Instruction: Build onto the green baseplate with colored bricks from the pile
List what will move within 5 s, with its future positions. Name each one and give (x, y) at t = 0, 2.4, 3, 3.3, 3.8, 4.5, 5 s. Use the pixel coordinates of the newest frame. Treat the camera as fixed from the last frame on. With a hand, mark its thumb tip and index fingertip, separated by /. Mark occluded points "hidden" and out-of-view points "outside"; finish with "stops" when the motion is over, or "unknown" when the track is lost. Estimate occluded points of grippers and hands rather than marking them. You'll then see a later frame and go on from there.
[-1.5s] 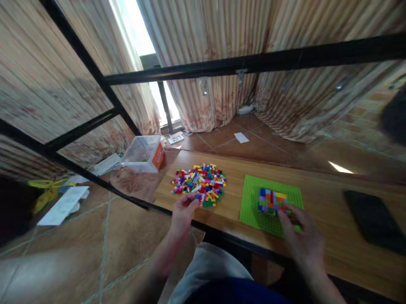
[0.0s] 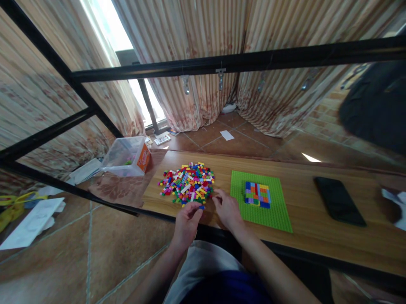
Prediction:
red brick: hidden hidden hidden (202, 189) (287, 216) (270, 210) (268, 206)
right hand: (215, 198)/(212, 193) (212, 200)/(209, 199) (190, 191)/(190, 189) (199, 192)/(199, 190) (280, 216)/(281, 211) (270, 214)/(266, 209) (268, 211)/(264, 204)

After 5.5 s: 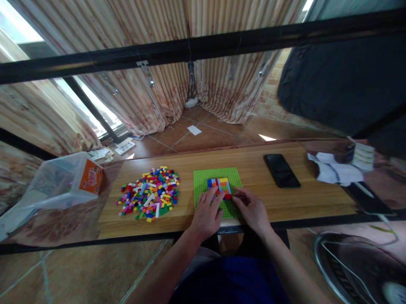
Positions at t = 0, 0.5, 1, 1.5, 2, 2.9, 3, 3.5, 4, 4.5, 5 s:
left hand: (221, 212)/(226, 194) (226, 212)/(228, 195) (226, 212)/(228, 195) (223, 213)/(224, 193) (213, 223)/(212, 205) (211, 223)/(211, 208) (202, 222)/(203, 207) (161, 217)/(163, 210) (160, 216)/(163, 207) (177, 206)/(178, 202) (180, 206)/(182, 204)
right hand: (234, 197)/(233, 189) (230, 192)/(231, 188) (230, 192)/(228, 190) (236, 189)/(232, 188) (225, 196)/(234, 185) (226, 197)/(233, 184) (226, 199)/(235, 185) (230, 200)/(236, 191) stops

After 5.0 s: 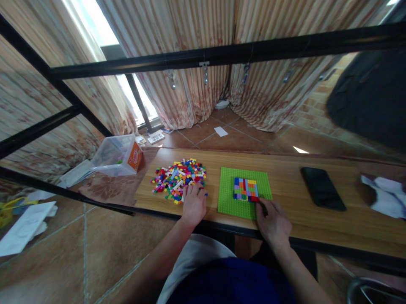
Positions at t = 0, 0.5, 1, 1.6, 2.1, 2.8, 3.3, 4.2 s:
left hand: (204, 196)/(207, 195) (203, 197)/(205, 196) (193, 196)/(194, 191) (183, 178)/(184, 176) (183, 177)/(184, 176) (182, 178)/(187, 178) (186, 182)/(188, 183) (243, 198)/(248, 197)

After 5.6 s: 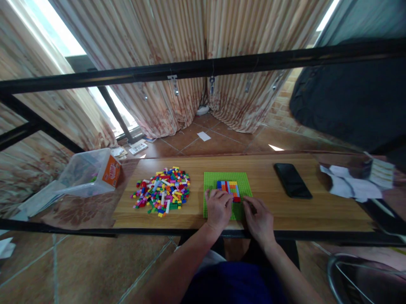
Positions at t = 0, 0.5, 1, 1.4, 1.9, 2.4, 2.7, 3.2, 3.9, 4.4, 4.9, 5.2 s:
left hand: (232, 198)/(235, 201) (231, 198)/(234, 202) (224, 202)/(227, 201) (225, 205)/(230, 201) (226, 208)/(231, 200) (229, 208)/(232, 199) (229, 209)/(232, 199) (195, 209)/(198, 200) (185, 204)/(189, 201) (215, 222)/(220, 221) (218, 215)/(222, 206) (214, 211)/(218, 200)
right hand: (244, 203)/(242, 199) (234, 198)/(231, 197) (233, 197)/(230, 199) (234, 196)/(231, 198) (234, 194)/(234, 196) (234, 194)/(234, 196) (233, 194)/(234, 196) (233, 196)/(235, 196) (236, 198)/(237, 198) (219, 218)/(216, 217) (236, 205)/(233, 204) (233, 200)/(231, 199)

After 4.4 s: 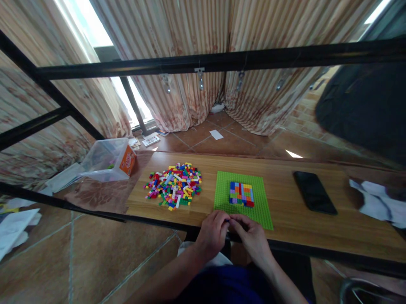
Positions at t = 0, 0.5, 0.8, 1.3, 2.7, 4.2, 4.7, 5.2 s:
small dark blue brick: hidden (247, 204) (243, 201) (242, 200) (239, 200) (241, 203) stops
left hand: (226, 223)/(231, 223) (229, 216)/(235, 208) (225, 212)/(230, 202) (226, 212)/(231, 202) (227, 213)/(232, 204) (171, 210)/(169, 204) (168, 210)/(168, 202) (196, 222)/(197, 212)
right hand: (230, 220)/(226, 219) (250, 209)/(246, 207) (246, 203)/(244, 202) (246, 203)/(240, 201) (244, 197)/(250, 191) (246, 201)/(252, 194) (246, 201)/(252, 195) (219, 217)/(218, 209)

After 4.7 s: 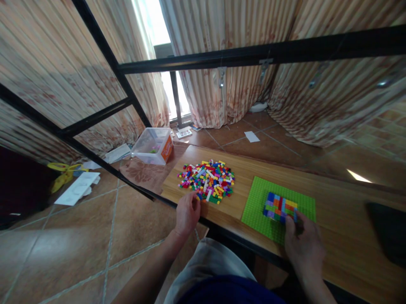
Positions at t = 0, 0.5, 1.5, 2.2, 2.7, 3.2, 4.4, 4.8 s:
small blue brick: hidden (230, 216) (243, 229) (229, 198) (225, 200) stops
small yellow brick: hidden (227, 218) (238, 230) (222, 215) (225, 214) (218, 202) (222, 205) (222, 205)
left hand: (197, 201)/(198, 194) (226, 222)/(229, 212) (243, 236)/(238, 228) (225, 217)/(223, 213) (227, 217)/(226, 212) (214, 208)/(219, 204) (210, 185)/(210, 185) (212, 183)/(212, 184)
right hand: (287, 217)/(295, 212) (253, 225)/(251, 216) (242, 232)/(239, 232) (231, 201)/(229, 199) (249, 209)/(244, 206) (281, 224)/(279, 223) (294, 235)/(293, 229) (293, 234)/(291, 229)

